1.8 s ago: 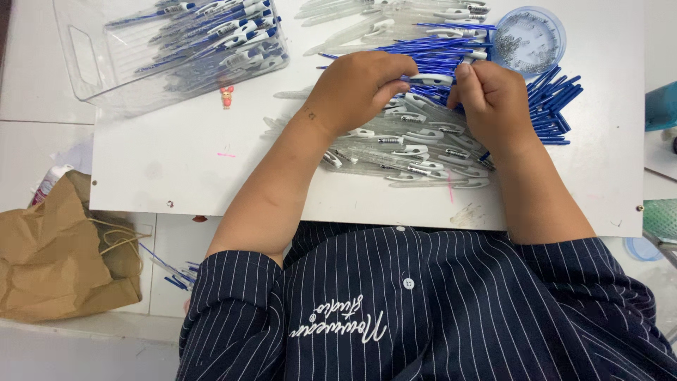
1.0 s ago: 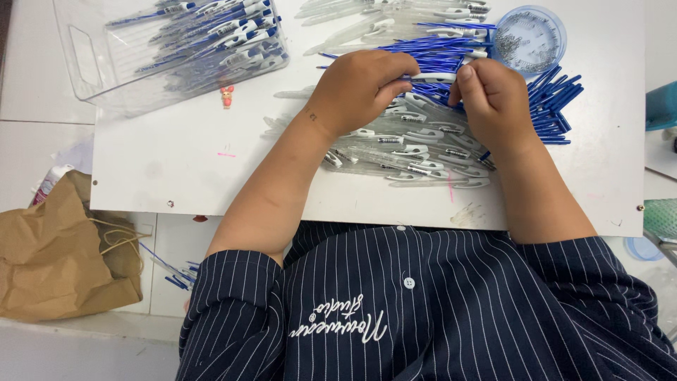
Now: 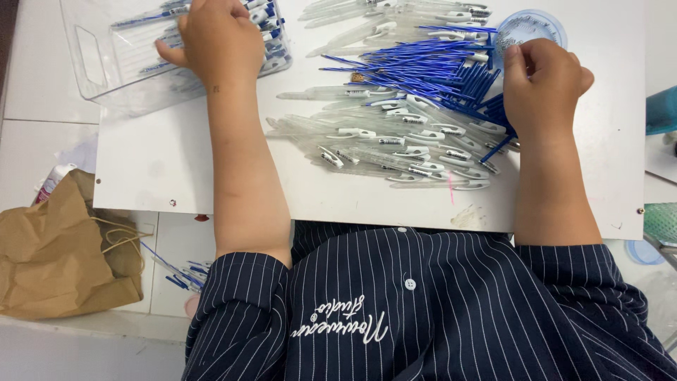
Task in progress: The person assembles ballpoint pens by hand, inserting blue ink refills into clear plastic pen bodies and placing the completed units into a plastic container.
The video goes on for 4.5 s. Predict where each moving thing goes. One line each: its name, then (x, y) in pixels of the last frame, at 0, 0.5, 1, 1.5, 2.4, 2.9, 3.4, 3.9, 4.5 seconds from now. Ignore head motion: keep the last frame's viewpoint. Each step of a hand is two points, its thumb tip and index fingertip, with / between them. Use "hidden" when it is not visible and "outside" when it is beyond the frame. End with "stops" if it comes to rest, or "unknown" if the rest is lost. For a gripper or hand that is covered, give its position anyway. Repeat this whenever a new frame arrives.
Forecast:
clear pen with white clip: hidden hidden hidden (369, 61) (372, 62) (373, 64) (375, 66) (375, 68) (385, 63)
left hand: (225, 35)/(250, 30) (360, 60)/(357, 56) (350, 86)/(349, 88) (362, 57)/(360, 62) (364, 60)/(360, 65) (366, 62)/(364, 66) (366, 64)/(364, 69) (369, 65)/(366, 68) (381, 64)/(378, 64)
right hand: (514, 49)/(510, 70) (507, 52)/(504, 67) (523, 53)/(527, 44) (521, 56)/(503, 37) (527, 39)/(538, 34) (537, 52)/(533, 49) (529, 54)/(527, 51) (515, 57)/(522, 58) (558, 27)/(559, 25)

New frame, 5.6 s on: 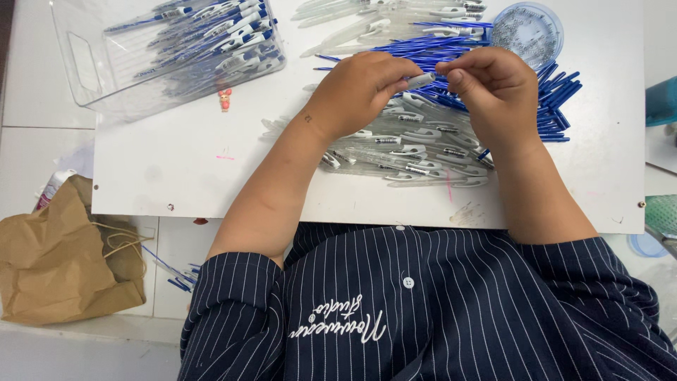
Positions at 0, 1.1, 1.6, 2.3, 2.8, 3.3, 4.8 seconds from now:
clear pen with white clip: (408, 84) (388, 68) (383, 48) (402, 69) (384, 51) (390, 60) (404, 77)
thin blue ink refill: hidden (443, 70) (470, 43) hidden hidden hidden hidden
dark blue pen plunger: hidden hidden hidden hidden (459, 81) (454, 61) (436, 75)
left hand: (406, 82)/(421, 75) (407, 82)/(405, 51) (385, 54)/(384, 48) (402, 72)/(406, 67) (386, 57)/(392, 51) (388, 68)/(399, 58) (403, 82)/(415, 71)
right hand: (448, 72)/(452, 67) (455, 71)/(453, 68) (514, 42)/(502, 39) (442, 83)/(451, 39) (454, 84)/(453, 78) (469, 67)/(469, 58) (451, 74)/(451, 71)

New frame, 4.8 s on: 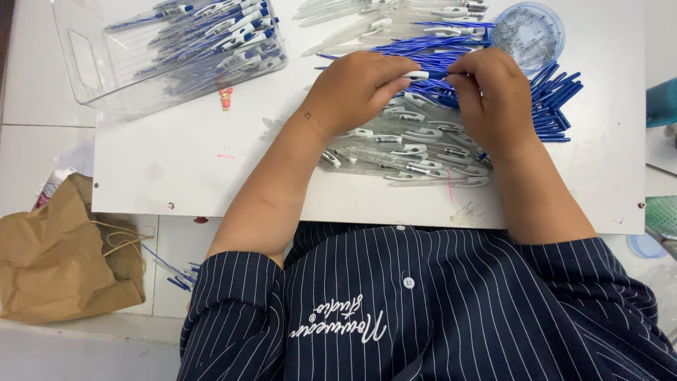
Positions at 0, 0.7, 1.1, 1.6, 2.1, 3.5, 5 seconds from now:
clear pen with white clip: (406, 76) (402, 87) (400, 81) (407, 86) (350, 10) hidden hidden
clear pen with white clip: hidden hidden hidden hidden hidden (354, 54) (373, 66)
dark blue pen plunger: (438, 75) (431, 89) (438, 81) hidden hidden hidden hidden
left hand: (405, 81)/(417, 70) (408, 99)/(426, 62) (407, 95)/(425, 37) (414, 100)/(422, 73) (335, 20)/outside (370, 56)/(364, 44) (353, 72)/(362, 73)
right hand: (453, 74)/(453, 71) (443, 86)/(437, 90) (445, 82)/(448, 80) (448, 79)/(443, 108) (512, 42)/(495, 47) (522, 38)/(520, 50) (523, 45)/(521, 43)

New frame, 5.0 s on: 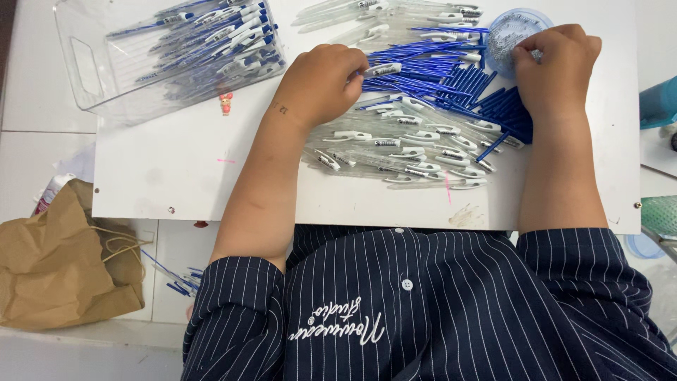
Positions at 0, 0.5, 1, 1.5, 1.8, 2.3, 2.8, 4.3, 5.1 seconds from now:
clear pen with white clip: (371, 71) (375, 65) (378, 65) (377, 64) (377, 65) (378, 63) (405, 74) (384, 46) (391, 54)
small metal spring: hidden hidden hidden hidden hidden (535, 30) (442, 71) hidden hidden
left hand: (352, 77)/(360, 77) (358, 73)/(364, 70) (364, 74)/(370, 67) (362, 74)/(367, 70) (364, 74)/(368, 68) (363, 74)/(368, 68) (387, 82)/(396, 76) (368, 59)/(376, 50) (372, 64)/(382, 55)
right hand: (518, 49)/(517, 47) (526, 45)/(524, 41) (525, 32)/(538, 41) (532, 41)/(531, 41) (536, 52)/(533, 39) (541, 35)/(533, 32) (449, 76)/(447, 76) (468, 67)/(462, 72) (478, 59)/(473, 62)

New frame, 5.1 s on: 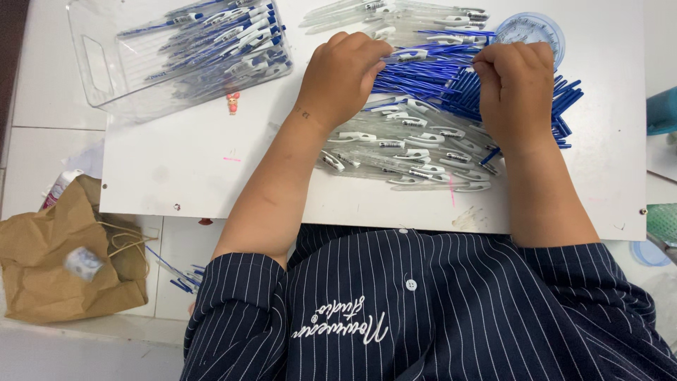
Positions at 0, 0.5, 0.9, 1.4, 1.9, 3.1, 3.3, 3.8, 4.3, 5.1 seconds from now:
clear pen with white clip: (397, 55) (398, 63) (404, 70) (410, 74) (394, 49) (395, 52) (396, 53) (398, 55) (406, 63) (417, 75)
thin blue ink refill: (455, 61) (450, 64) (447, 74) (444, 77) hidden hidden hidden hidden hidden hidden
dark blue pen plunger: hidden hidden hidden hidden hidden hidden (473, 80) (491, 47) (459, 64) (452, 77)
left hand: (377, 65)/(388, 56) (381, 70)/(391, 63) (389, 75)/(397, 69) (392, 80)/(402, 72) (376, 61)/(386, 52) (377, 62)/(388, 52) (377, 63)/(389, 52) (379, 63)/(392, 52) (389, 69)/(401, 60) (402, 80)/(412, 73)
right hand: (484, 61)/(478, 64) (477, 64)/(472, 65) (462, 70)/(460, 73) (451, 78)/(449, 74) (487, 74)/(471, 67) (484, 82)/(474, 83) (495, 75)/(485, 80) (508, 58)/(504, 46) (482, 66)/(478, 60) (455, 77)/(458, 77)

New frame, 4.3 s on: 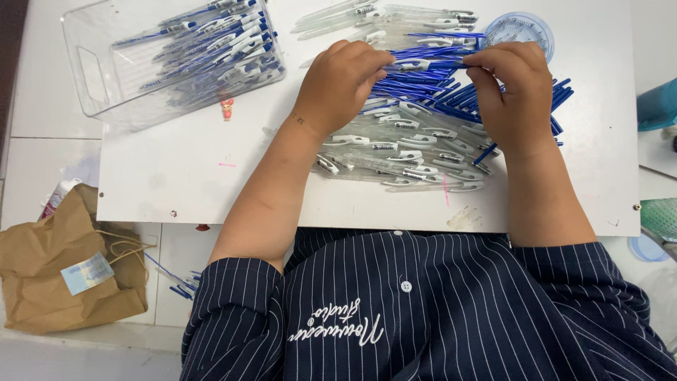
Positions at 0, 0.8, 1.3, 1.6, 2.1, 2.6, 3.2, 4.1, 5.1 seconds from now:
clear pen with white clip: (397, 66) (408, 77) (412, 80) (413, 84) (364, 19) (243, 18) hidden hidden hidden
dark blue pen plunger: (450, 65) (443, 78) hidden hidden hidden hidden hidden hidden hidden
left hand: (381, 71)/(392, 62) (393, 82)/(402, 75) (399, 88)/(405, 79) (401, 92)/(407, 86) (328, 33)/(358, 15) (233, 19)/(242, 11) (375, 75)/(377, 68) (368, 78)/(372, 56) (316, 67)/(331, 65)
right hand: (472, 66)/(467, 61) (446, 78)/(449, 78) (450, 77)/(446, 89) (449, 72)/(446, 98) (473, 54)/(467, 42) (489, 54)/(485, 58) (454, 84)/(451, 75) (481, 66)/(482, 59) (441, 84)/(441, 79)

